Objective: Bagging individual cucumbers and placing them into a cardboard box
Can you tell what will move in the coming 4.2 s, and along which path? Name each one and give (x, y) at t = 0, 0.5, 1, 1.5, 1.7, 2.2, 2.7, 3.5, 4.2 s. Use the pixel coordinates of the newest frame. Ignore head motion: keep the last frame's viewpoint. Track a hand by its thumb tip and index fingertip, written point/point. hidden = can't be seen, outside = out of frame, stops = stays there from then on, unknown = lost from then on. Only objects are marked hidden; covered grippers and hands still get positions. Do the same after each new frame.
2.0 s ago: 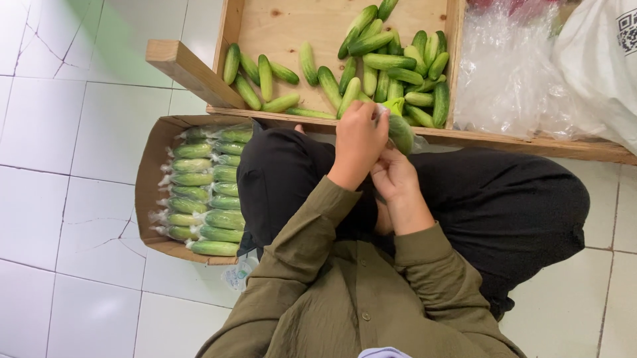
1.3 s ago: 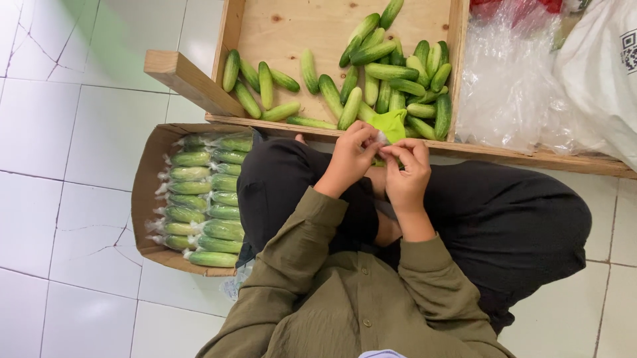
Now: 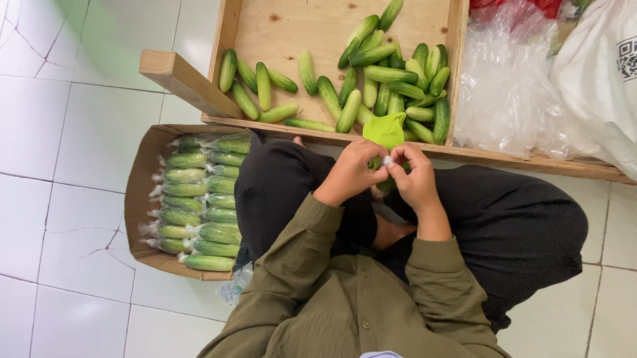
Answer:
cucumber in clear plastic bag: (383, 179) (373, 187) (369, 192) (362, 199) (363, 201) (354, 174) (235, 167) (168, 143) (173, 141)
left hand: (387, 167)/(384, 161) (381, 152)/(381, 148) (384, 161)/(389, 155) (390, 160)/(391, 149) (395, 157)/(397, 150) (348, 128)/(365, 124) (216, 142)/(227, 132) (180, 159)/(165, 156) (196, 160)/(176, 155)
right hand: (387, 162)/(390, 161) (386, 161)/(387, 160) (386, 158)/(388, 152) (398, 145)/(393, 156) (408, 144)/(400, 156) (374, 152)/(345, 150) (256, 168)/(264, 170) (185, 150)/(182, 134) (191, 158)/(183, 136)

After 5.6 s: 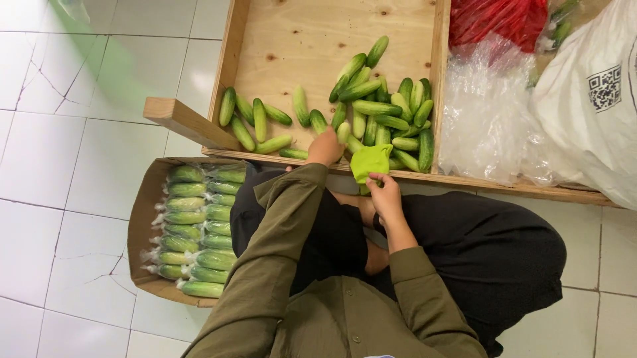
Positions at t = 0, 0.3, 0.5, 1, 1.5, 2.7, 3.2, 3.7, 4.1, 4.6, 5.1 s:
lime green cloth: (370, 162) (379, 165) (392, 160) (366, 182) (391, 183) (385, 174) (380, 182) (400, 179) (369, 186) (397, 181) (382, 176)
pale green cucumber: (342, 135) (345, 134) (361, 135) (364, 169) (383, 193) (379, 175) (381, 176) (386, 195) (368, 169) (384, 199) (376, 178)
left hand: (345, 146)/(331, 133) (346, 146)/(334, 132) (365, 139)/(360, 129) (355, 159)/(371, 150) (384, 187)/(390, 176) (370, 176)/(371, 158) (370, 169)/(381, 166) (390, 187)/(390, 182) (358, 160)/(359, 146) (392, 184)/(391, 175) (372, 164)/(371, 160)
right hand: (367, 180)/(370, 176) (380, 174)/(396, 156) (398, 165)/(408, 155) (362, 187)/(363, 176) (386, 171)/(393, 165) (390, 163)/(388, 153) (384, 170)/(391, 153) (407, 159)/(389, 161) (366, 177)/(373, 158) (413, 168)/(415, 165) (388, 167)/(380, 172)

